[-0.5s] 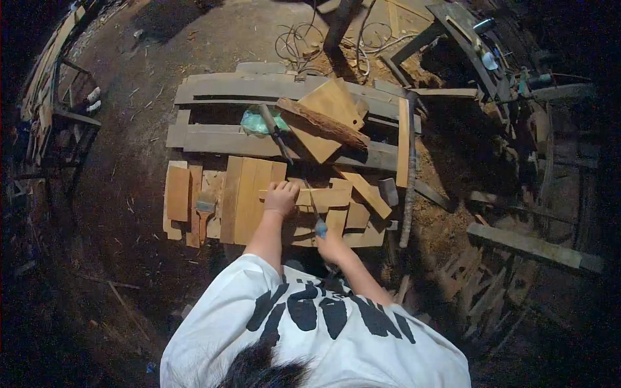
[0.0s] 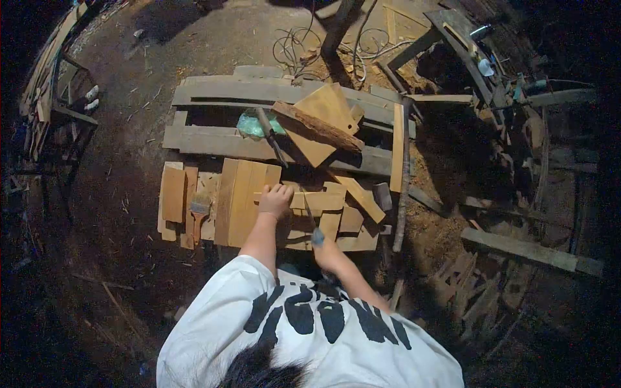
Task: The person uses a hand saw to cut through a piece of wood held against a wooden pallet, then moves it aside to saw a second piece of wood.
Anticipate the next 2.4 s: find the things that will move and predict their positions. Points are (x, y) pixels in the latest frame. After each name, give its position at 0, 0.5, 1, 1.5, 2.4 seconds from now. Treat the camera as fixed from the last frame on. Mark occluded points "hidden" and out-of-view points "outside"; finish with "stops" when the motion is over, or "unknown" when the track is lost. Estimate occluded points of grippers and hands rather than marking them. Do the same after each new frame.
hand saw with blue handle: (315, 229) (317, 231) (317, 232) (312, 224) (310, 218)

